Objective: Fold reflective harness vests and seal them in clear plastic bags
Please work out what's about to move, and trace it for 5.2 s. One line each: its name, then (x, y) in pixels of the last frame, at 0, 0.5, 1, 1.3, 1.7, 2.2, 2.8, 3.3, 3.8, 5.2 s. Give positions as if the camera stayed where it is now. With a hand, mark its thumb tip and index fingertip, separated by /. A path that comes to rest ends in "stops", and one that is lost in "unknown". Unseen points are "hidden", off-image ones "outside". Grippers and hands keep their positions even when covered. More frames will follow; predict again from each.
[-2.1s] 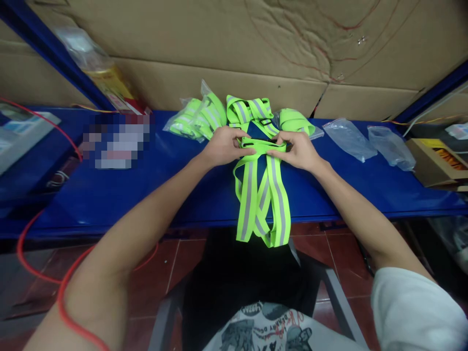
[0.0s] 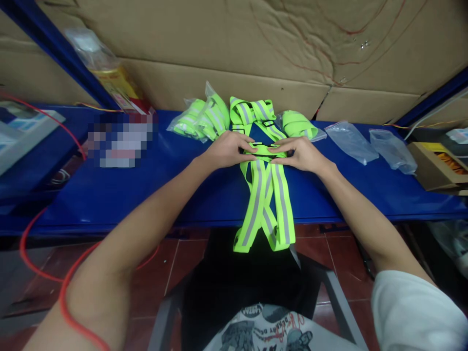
neon green reflective harness vest: (265, 189) (266, 189) (274, 190) (276, 190) (278, 190) (275, 181) (275, 171) (277, 174) (276, 164) (268, 159)
left hand: (258, 161)/(257, 154) (256, 160)/(257, 159) (254, 159)/(258, 148) (249, 160)/(260, 159) (256, 168)/(260, 160) (257, 162)/(257, 147) (259, 160)/(256, 144) (250, 162)/(256, 161) (262, 168)/(260, 147) (255, 160)/(251, 155)
right hand: (269, 164)/(266, 153) (270, 160)/(270, 146) (266, 165)/(271, 154) (273, 164)/(268, 150) (274, 171)/(272, 157) (272, 166)/(282, 149) (271, 164)/(281, 145) (276, 171)/(276, 153) (275, 171)/(280, 147) (274, 168)/(284, 155)

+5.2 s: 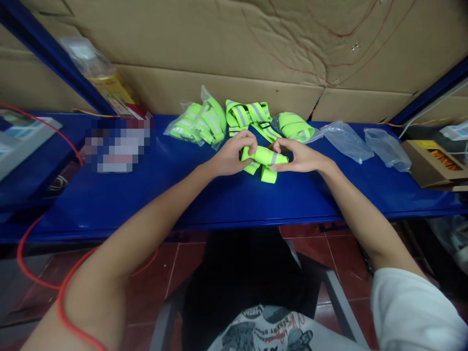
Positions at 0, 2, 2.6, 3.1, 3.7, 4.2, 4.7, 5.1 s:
neon green reflective harness vest: (264, 160) hidden (251, 152) (258, 155) (259, 148) (252, 145) (253, 141) (261, 144)
clear plastic zip bag: (347, 141) (347, 141) (351, 133) (279, 112) (277, 115) (292, 101) (289, 88) (303, 75)
right hand: (270, 169)/(280, 155) (315, 110)/(316, 100) (334, 126)/(334, 125) (274, 139)/(269, 134) (277, 142)/(268, 140) (269, 150)/(261, 123) (276, 122)/(279, 148) (274, 125)/(278, 115)

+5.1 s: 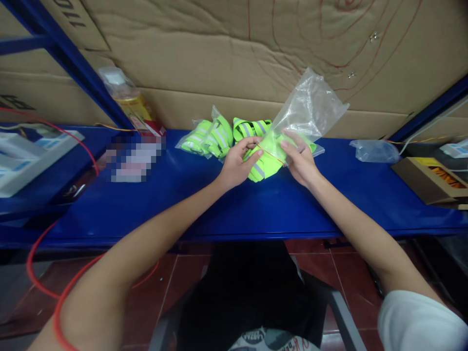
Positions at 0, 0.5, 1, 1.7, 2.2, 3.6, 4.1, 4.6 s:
neon green reflective harness vest: (265, 159) (262, 157) (265, 153) (276, 145) (282, 141) (266, 144) (272, 147) (268, 157)
clear plastic zip bag: (306, 112) (295, 120) (295, 120) (298, 123) (289, 128) (266, 146) (272, 146) (270, 145)
left hand: (262, 152)/(261, 142) (260, 147)/(251, 137) (262, 149)/(243, 138) (262, 150)/(254, 141) (270, 164)/(252, 149) (254, 163)/(261, 150) (272, 169)/(255, 125) (272, 155)/(260, 155)
right hand: (279, 142)/(282, 133) (274, 141)/(269, 142) (267, 147)/(262, 145) (274, 141)/(266, 142) (276, 141)/(274, 155) (269, 162)/(267, 150) (278, 148)/(279, 137) (277, 150)/(284, 143)

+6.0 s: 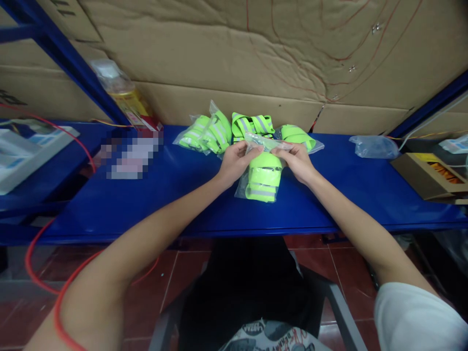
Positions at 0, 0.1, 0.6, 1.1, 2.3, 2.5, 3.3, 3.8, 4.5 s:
left hand: (266, 149)/(256, 155) (264, 143)/(258, 151) (257, 137)/(254, 146) (249, 132)/(245, 139) (248, 135)/(247, 143) (255, 137)/(253, 145) (258, 139)/(257, 147) (260, 141)/(257, 149) (257, 143)/(257, 145)
right hand: (268, 152)/(273, 155) (267, 151)/(272, 154) (272, 143)/(271, 151) (275, 144)/(278, 144) (275, 141)/(277, 143) (276, 141)/(278, 144) (272, 143)/(272, 145) stops

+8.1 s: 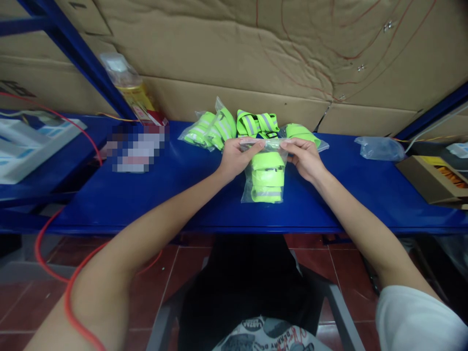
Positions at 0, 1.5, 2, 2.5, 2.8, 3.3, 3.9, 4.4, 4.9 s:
neon green reflective harness vest: (268, 177) (272, 183) (272, 184) (269, 181) (270, 182) (273, 182) (267, 178) (264, 179) (272, 151)
clear plastic zip bag: (265, 172) (270, 177) (270, 179) (267, 175) (268, 176) (270, 177) (266, 172) (262, 172) (274, 142)
left hand: (266, 143)/(264, 144) (269, 144)/(264, 160) (272, 149)/(271, 152) (267, 141)/(263, 152) (269, 147)/(270, 151) (267, 138)/(266, 156) (258, 128)/(262, 151) (254, 126)/(257, 147) (261, 133)/(261, 129)
right hand: (279, 143)/(281, 144) (271, 150)/(273, 149) (270, 152)/(272, 151) (273, 149)/(273, 148) (271, 150)/(272, 148) (273, 149)/(275, 148) (277, 142)/(277, 147) (282, 134)/(269, 149) (281, 135)/(274, 138)

